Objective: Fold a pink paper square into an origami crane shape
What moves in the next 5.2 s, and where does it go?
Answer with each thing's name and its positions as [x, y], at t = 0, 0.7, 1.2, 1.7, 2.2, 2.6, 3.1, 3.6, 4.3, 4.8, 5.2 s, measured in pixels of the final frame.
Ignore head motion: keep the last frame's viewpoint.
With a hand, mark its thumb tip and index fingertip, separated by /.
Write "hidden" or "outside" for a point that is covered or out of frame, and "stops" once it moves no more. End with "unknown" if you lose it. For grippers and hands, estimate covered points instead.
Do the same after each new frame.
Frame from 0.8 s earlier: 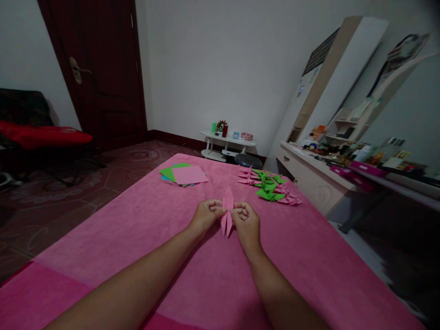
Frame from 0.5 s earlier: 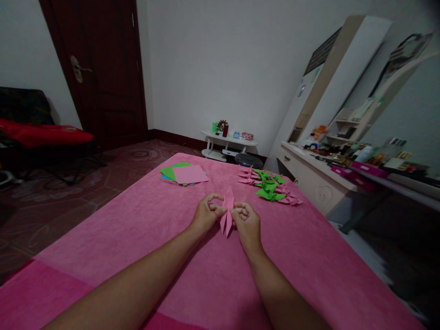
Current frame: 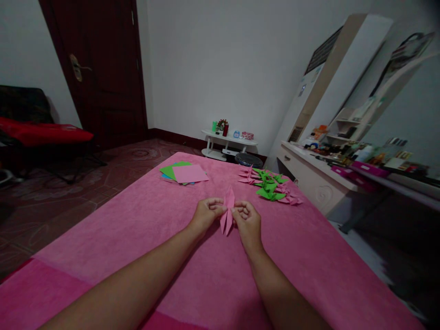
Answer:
partly folded pink origami paper: [229, 209] [229, 207] [228, 208] [230, 206] [226, 205] [228, 205] [229, 202] [232, 201] [237, 200] [242, 202] [241, 202]
left hand: [232, 209]/[227, 204] [230, 208]/[227, 207] [232, 208]/[226, 207] [232, 210]/[228, 208] [231, 207]/[226, 205] [231, 208]/[228, 208] [232, 209]/[234, 210] [233, 212]/[243, 212] [236, 214]/[244, 210] [235, 211]/[239, 206] [233, 208]/[239, 208]
right hand: [233, 208]/[236, 206] [233, 208]/[234, 204] [235, 208]/[234, 207] [233, 209]/[234, 212] [231, 210]/[226, 206] [234, 209]/[231, 209] [235, 210]/[232, 209] [236, 207]/[234, 210] [239, 210]/[238, 207] [238, 209]/[240, 204] [238, 207]/[240, 202]

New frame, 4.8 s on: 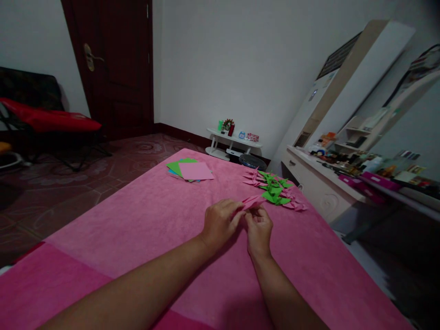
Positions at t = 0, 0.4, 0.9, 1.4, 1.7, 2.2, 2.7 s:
partly folded pink origami paper: [250, 204] [249, 204] [247, 205] [242, 211] [240, 213] [238, 219] [237, 224]
left hand: [243, 212]/[247, 208] [241, 209]/[247, 210] [242, 208]/[243, 206] [242, 209]/[240, 206] [240, 210]/[239, 209] [241, 211]/[235, 215] [240, 210]/[233, 216]
right hand: [245, 210]/[248, 206] [246, 209]/[247, 204] [245, 209]/[247, 206] [244, 209]/[242, 208] [243, 209]/[245, 215] [243, 210]/[243, 218] [243, 210]/[245, 222]

